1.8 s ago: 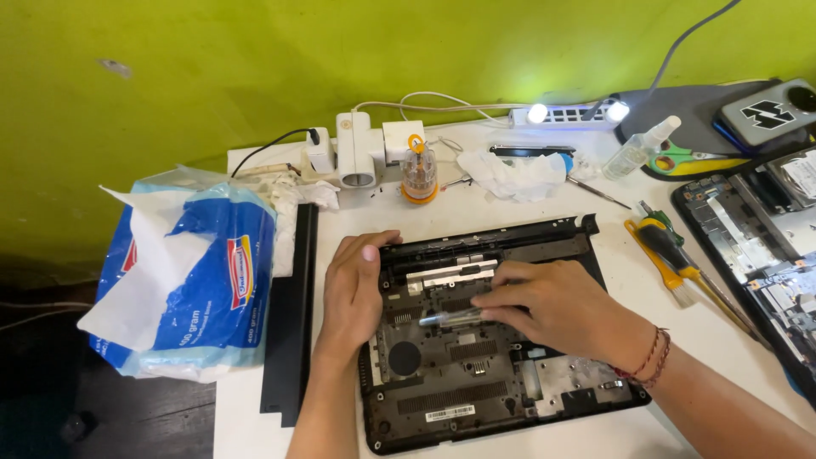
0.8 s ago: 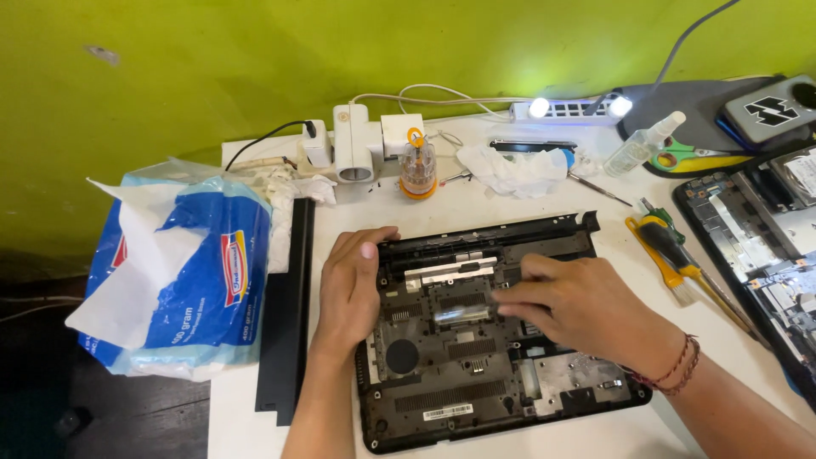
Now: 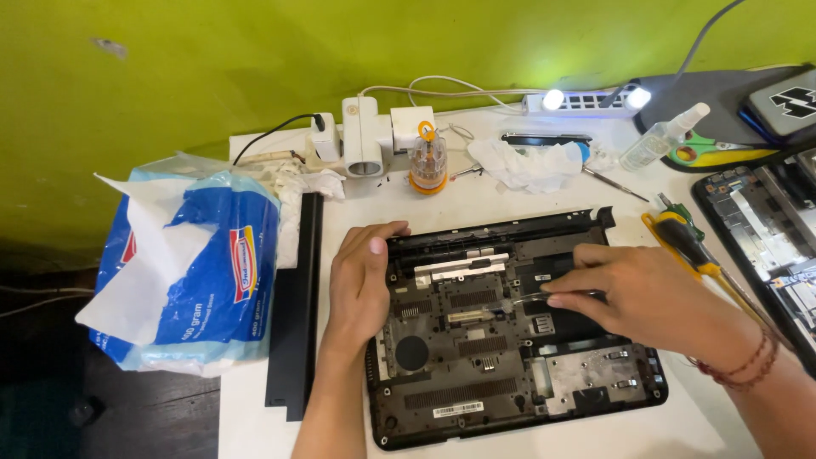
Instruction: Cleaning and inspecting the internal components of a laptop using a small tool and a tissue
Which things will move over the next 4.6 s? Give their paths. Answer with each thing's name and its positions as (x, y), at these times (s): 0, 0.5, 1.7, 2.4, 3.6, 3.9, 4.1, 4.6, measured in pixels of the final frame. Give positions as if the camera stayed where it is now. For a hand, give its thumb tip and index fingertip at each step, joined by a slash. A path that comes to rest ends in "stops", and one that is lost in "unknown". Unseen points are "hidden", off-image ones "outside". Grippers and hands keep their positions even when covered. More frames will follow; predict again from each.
clear-handled toothbrush: (538, 297) (553, 296) (534, 306) (562, 292) (559, 261) (584, 251) (562, 260) (570, 245)
right hand: (557, 301)/(546, 290) (571, 299)/(561, 289) (549, 306)/(540, 298) (574, 294)/(564, 284) (574, 263)/(563, 256) (596, 259)/(592, 241) (572, 263)/(574, 257) (580, 247)/(582, 242)

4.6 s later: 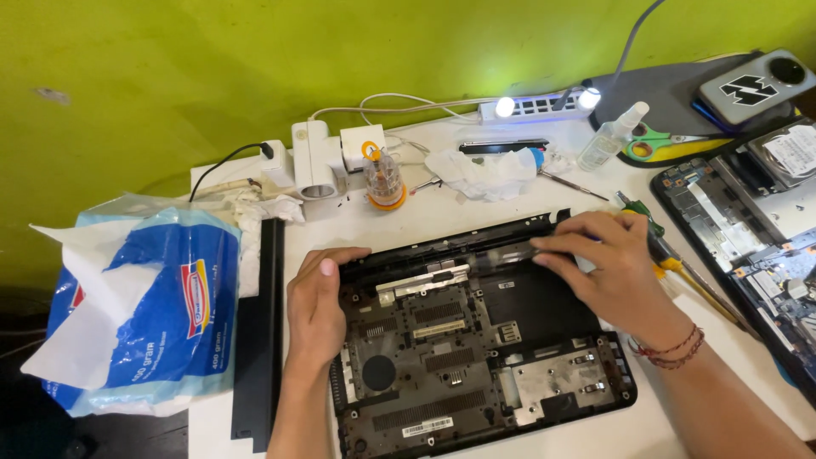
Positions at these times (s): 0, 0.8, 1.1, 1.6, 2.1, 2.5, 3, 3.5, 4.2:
clear-handled toothbrush: (528, 252) (525, 250) (522, 254) (532, 244) (528, 244) (529, 246) (542, 232) (544, 230) (535, 238)
left hand: (316, 258)/(366, 250) (352, 266)/(373, 249) (428, 289)/(406, 238) (441, 289)/(442, 238) stops
right hand: (537, 254)/(539, 248) (534, 257)/(534, 248) (532, 258)/(531, 251) (535, 240)/(542, 239) (530, 243)/(539, 241) (532, 245)/(541, 241) (547, 229)/(559, 224) (549, 229)/(563, 223) (541, 238)/(551, 234)

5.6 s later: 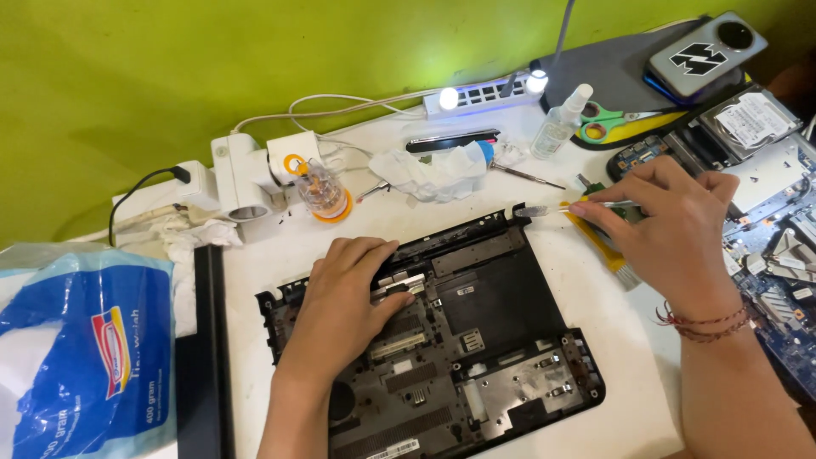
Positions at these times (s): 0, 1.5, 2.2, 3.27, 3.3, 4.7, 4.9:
clear-handled toothbrush: (566, 208) (561, 214) (564, 211) (560, 227) (560, 222) (530, 234) (491, 254)
right hand: (576, 206)/(598, 198) (566, 210)/(599, 207) (569, 203)/(601, 205) (560, 222)/(583, 215) (562, 218)/(584, 210) (534, 234)/(558, 228) (484, 258)/(505, 248)

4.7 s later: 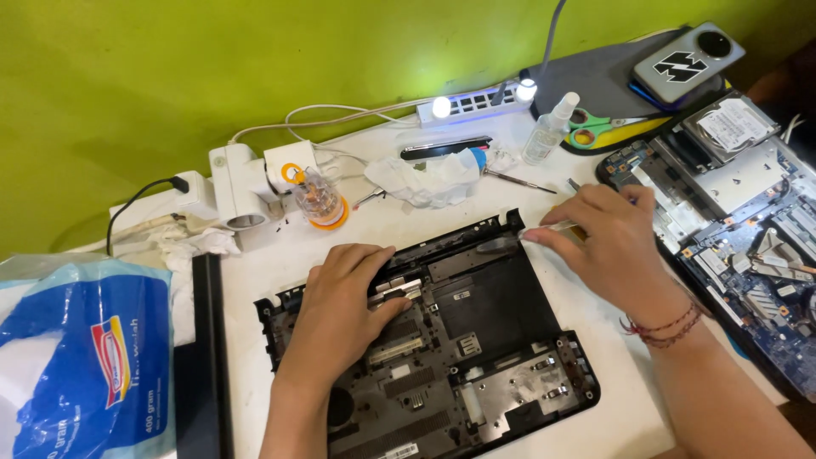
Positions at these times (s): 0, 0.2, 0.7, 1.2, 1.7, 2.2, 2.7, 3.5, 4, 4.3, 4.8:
clear-handled toothbrush: (523, 237) (486, 258) (479, 254) (526, 242) (522, 242) (513, 248) (523, 226) (463, 255) (536, 226) (472, 240) (393, 263)
left hand: (405, 305)/(394, 251) (399, 305)/(393, 255) (400, 305)/(395, 253) (406, 304)/(394, 251) (407, 305)/(395, 251) (407, 304)/(395, 251) (406, 304)/(396, 250) (401, 305)/(394, 251) (348, 319)/(310, 258) (333, 322)/(302, 281) (336, 310)/(303, 276)
right hand: (526, 238)/(550, 231) (479, 262)/(499, 252) (478, 254)/(500, 250) (530, 244)/(553, 239) (527, 248)/(550, 237) (513, 254)/(537, 245) (526, 227)/(551, 226) (460, 258)/(486, 247) (550, 227)/(562, 219) (473, 245)/(490, 231) (393, 266)/(415, 251)

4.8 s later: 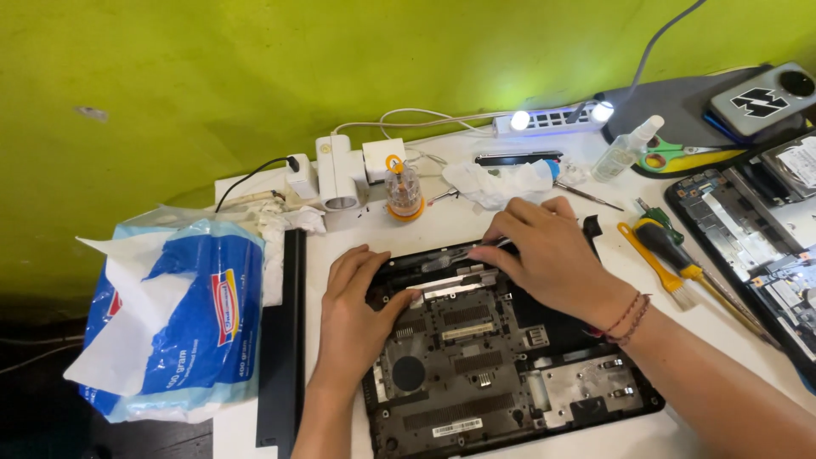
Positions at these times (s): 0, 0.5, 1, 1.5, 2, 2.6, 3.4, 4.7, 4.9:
clear-handled toothbrush: (472, 252) (469, 245) (447, 259) (435, 259) (437, 257) (423, 325) (408, 330) (402, 310) (401, 314)
left hand: (414, 289)/(388, 255) (421, 294)/(361, 248) (418, 296)/(373, 247) (421, 304)/(370, 249) (329, 269)/(355, 239) (303, 272)/(371, 234) (312, 263)/(373, 235) (286, 296)/(339, 244) (284, 295)/(337, 244)
right hand: (473, 254)/(493, 244) (476, 245)/(495, 233) (450, 261)/(471, 250) (438, 259)/(459, 247) (460, 267)/(450, 257) (450, 364)/(426, 322) (428, 368)/(410, 328) (422, 343)/(402, 306) (423, 350)/(402, 316)

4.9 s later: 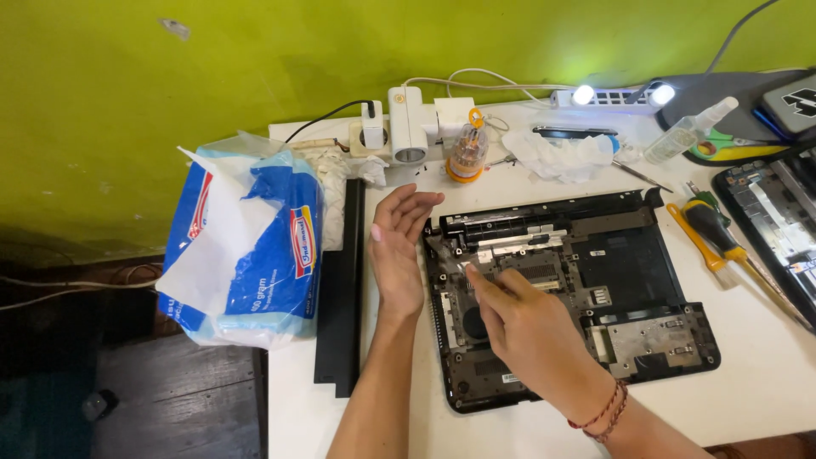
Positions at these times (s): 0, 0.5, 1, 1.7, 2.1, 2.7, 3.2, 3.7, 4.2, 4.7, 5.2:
clear-handled toothbrush: (464, 266) (468, 268) (457, 254) (490, 294) (496, 282) (494, 285) (480, 278) (479, 292) (472, 283) (469, 281) (476, 294)
left hand: (372, 228)/(414, 190) (383, 225)/(414, 193) (379, 221)/(421, 189) (410, 232)/(449, 201) (384, 214)/(428, 198) (386, 213)/(435, 200) (421, 219)/(436, 202) (423, 220)/(442, 207) stops
right hand: (484, 301)/(466, 267) (487, 303)/(470, 268) (469, 288)/(458, 253) (505, 328)/(490, 290) (518, 304)/(496, 284) (522, 301)/(491, 291) (493, 307)/(483, 280) (514, 335)/(483, 294) (494, 325)/(474, 282) (493, 320)/(471, 280) (506, 339)/(479, 295)

